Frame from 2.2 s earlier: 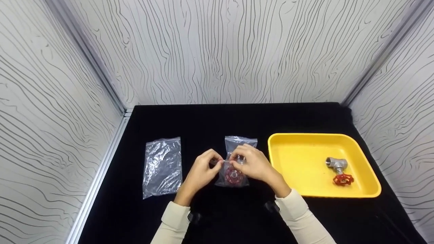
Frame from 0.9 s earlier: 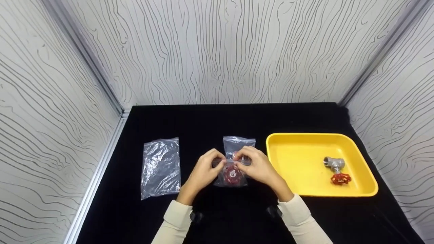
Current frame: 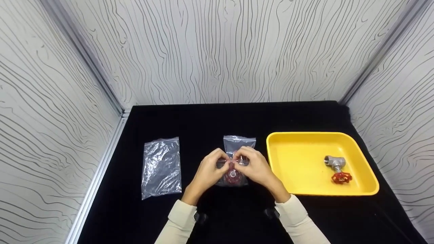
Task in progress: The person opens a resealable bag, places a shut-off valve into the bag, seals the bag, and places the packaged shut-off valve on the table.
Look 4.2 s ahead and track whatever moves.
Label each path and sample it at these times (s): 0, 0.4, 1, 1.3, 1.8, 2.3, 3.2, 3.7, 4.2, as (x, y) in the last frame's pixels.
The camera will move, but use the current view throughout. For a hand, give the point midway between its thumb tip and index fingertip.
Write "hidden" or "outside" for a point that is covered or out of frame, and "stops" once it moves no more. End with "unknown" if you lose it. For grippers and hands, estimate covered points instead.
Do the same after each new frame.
right hand: (240, 168) (242, 168) (244, 168) (245, 168) (247, 168) (248, 167) (250, 168) (253, 167) (258, 166)

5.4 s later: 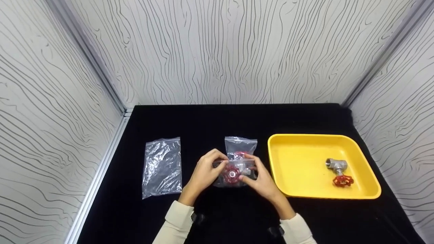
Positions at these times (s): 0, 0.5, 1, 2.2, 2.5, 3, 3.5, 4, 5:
clear zip bag with red-handled valve inside: (233, 174) (233, 174) (233, 173) (232, 172) (229, 170) (221, 164) (213, 157) (210, 154) (207, 158)
left hand: (233, 167) (233, 165) (231, 175) (234, 182) (231, 181) (223, 174) (216, 165) (212, 161) (209, 163)
right hand: (247, 171) (241, 181) (241, 180) (241, 180) (238, 180) (230, 174) (223, 166) (220, 161) (219, 163)

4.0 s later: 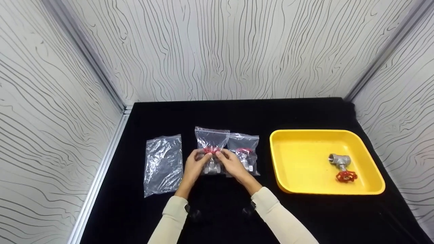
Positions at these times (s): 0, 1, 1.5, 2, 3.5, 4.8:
left hand: (214, 158) (211, 160) (208, 160) (203, 163) (159, 170) (157, 175)
right hand: (221, 158) (221, 160) (221, 161) (224, 162) (194, 178) (192, 177)

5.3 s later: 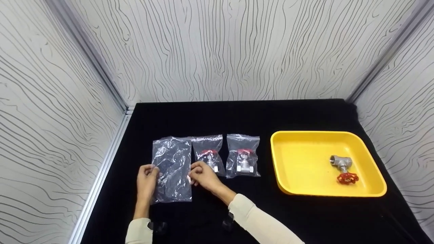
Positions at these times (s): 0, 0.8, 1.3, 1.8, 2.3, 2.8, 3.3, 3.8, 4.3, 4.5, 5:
empty clear zip bag: (172, 169) (184, 166) (198, 163) (212, 162) (225, 159) (231, 158) (236, 162) (236, 164) (241, 163) (243, 160) (247, 160)
left hand: (161, 172) (174, 166) (187, 164) (202, 164) (213, 160) (218, 158) (223, 160) (224, 159) (223, 157) (222, 158) (230, 160)
right hand: (195, 177) (209, 173) (223, 173) (234, 166) (246, 163) (252, 162) (259, 155) (260, 155) (265, 155) (268, 155) (275, 157)

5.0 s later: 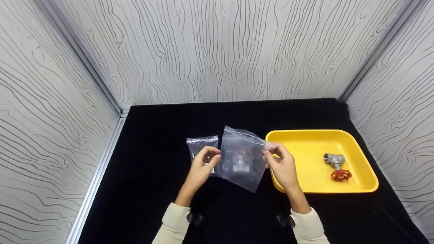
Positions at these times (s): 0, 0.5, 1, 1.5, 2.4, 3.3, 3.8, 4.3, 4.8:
empty clear zip bag: (243, 159) (241, 164) (235, 169) (235, 171) (237, 171) (239, 171) (233, 171) (232, 173) (227, 177)
left hand: (226, 160) (233, 163) (238, 162) (241, 163) (241, 167) (239, 169) (235, 168) (237, 169) (240, 170)
right hand: (270, 156) (265, 162) (254, 170) (245, 166) (246, 166) (242, 166) (238, 168) (236, 169) (234, 167)

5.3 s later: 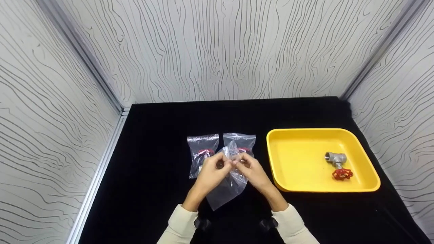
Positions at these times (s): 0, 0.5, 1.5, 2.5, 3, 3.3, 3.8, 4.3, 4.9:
right hand: (239, 169) (253, 167) (253, 168) (255, 167) (254, 166) (258, 161) (273, 148) (287, 143) (301, 142)

